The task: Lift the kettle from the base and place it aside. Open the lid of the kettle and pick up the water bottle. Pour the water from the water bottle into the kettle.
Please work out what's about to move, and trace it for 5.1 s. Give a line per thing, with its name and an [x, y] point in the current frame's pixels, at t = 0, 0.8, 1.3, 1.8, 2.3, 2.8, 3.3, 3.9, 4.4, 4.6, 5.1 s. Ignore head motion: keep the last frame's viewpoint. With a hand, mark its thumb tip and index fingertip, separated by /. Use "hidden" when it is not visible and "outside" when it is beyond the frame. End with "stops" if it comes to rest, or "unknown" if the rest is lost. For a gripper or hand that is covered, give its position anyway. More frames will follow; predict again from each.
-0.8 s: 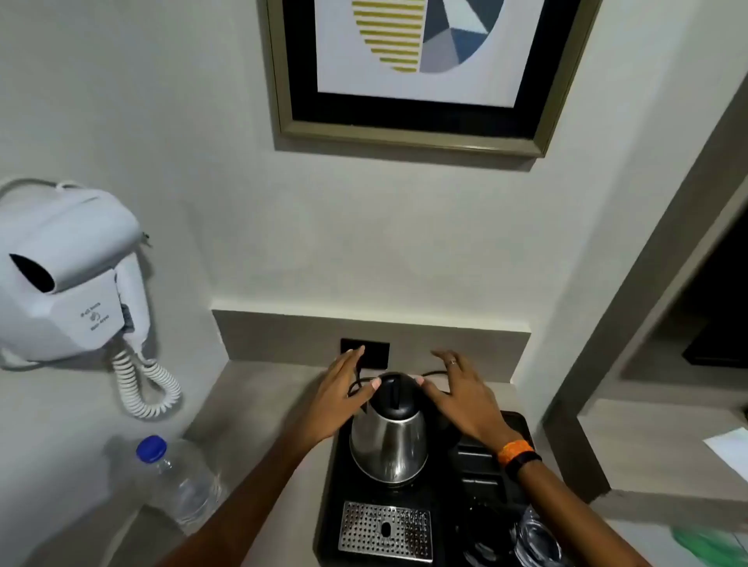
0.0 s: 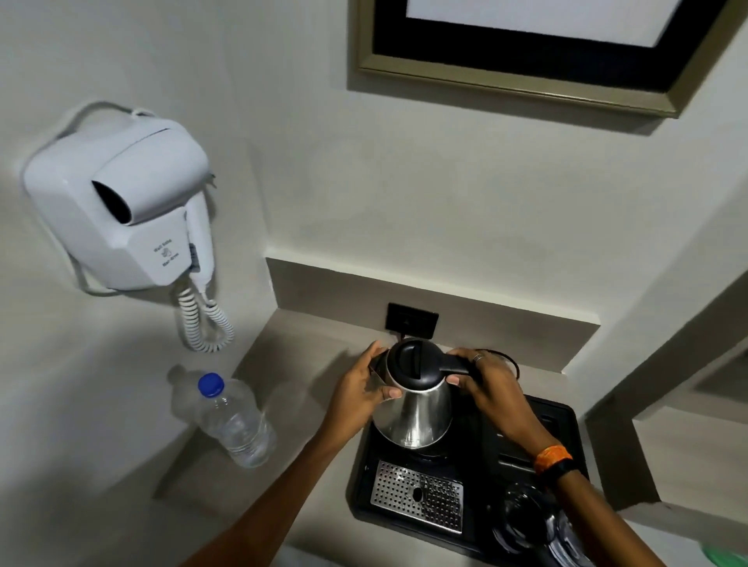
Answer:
stainless steel kettle with black lid and handle: [415, 396] [322, 375] [320, 376] [322, 379] [315, 381] [315, 380] [314, 378] [320, 378] stops
clear plastic water bottle: [235, 423] [235, 423] [235, 423] [235, 423] [235, 423] [235, 423] [239, 409] [238, 381] [234, 378] [230, 380] [228, 380]
blue bottle cap: [210, 385] [210, 385] [210, 385] [210, 385] [213, 383] [194, 384] [218, 365] [243, 345] [257, 346] stops
left hand: [395, 401]/[374, 347] [309, 380]/[284, 346] [307, 382]/[288, 350] [305, 366]/[289, 331] [223, 383]/[217, 360] [257, 377]/[203, 360] [270, 409]/[227, 383] [255, 402]/[264, 333] [252, 397]/[273, 336] stops
right hand: [452, 380]/[450, 357] [350, 353]/[343, 339] [315, 346]/[330, 340] [341, 326]/[330, 331] [351, 322]/[340, 336] [351, 324]/[340, 334] [350, 321]/[338, 331] stops

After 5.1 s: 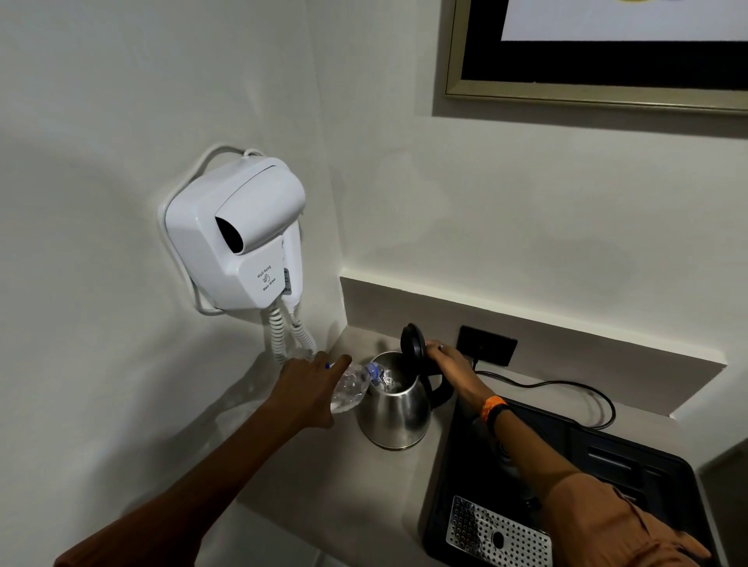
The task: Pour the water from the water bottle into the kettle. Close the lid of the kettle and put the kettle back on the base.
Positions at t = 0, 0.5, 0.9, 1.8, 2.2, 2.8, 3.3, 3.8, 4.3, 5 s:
stainless steel kettle with black lid and handle: [396, 402] [395, 402] [392, 402] [389, 403] [392, 399] [391, 402] [392, 401] [398, 396] [485, 404] [524, 441]
clear plastic water bottle: [309, 399] [318, 410] [323, 426] [312, 439] stops
blue bottle cap: [330, 365] [322, 376] hidden hidden hidden [301, 404] [293, 400] stops
left hand: [327, 416]/[344, 355] [335, 426]/[342, 361] [347, 438]/[317, 388] [311, 396]/[310, 380] [312, 389]/[318, 373] [302, 403]/[296, 394] [338, 389]/[335, 365] [403, 390]/[360, 349] [473, 401]/[441, 339] [517, 438]/[492, 377]
right hand: [426, 347]/[413, 350] [425, 347]/[411, 349] [421, 347]/[404, 352] [419, 350]/[404, 353] [393, 365]/[402, 354] [390, 370]/[403, 354] [438, 381]/[419, 360] [440, 383]/[431, 360] [535, 399]/[533, 370] [577, 447]/[574, 414]

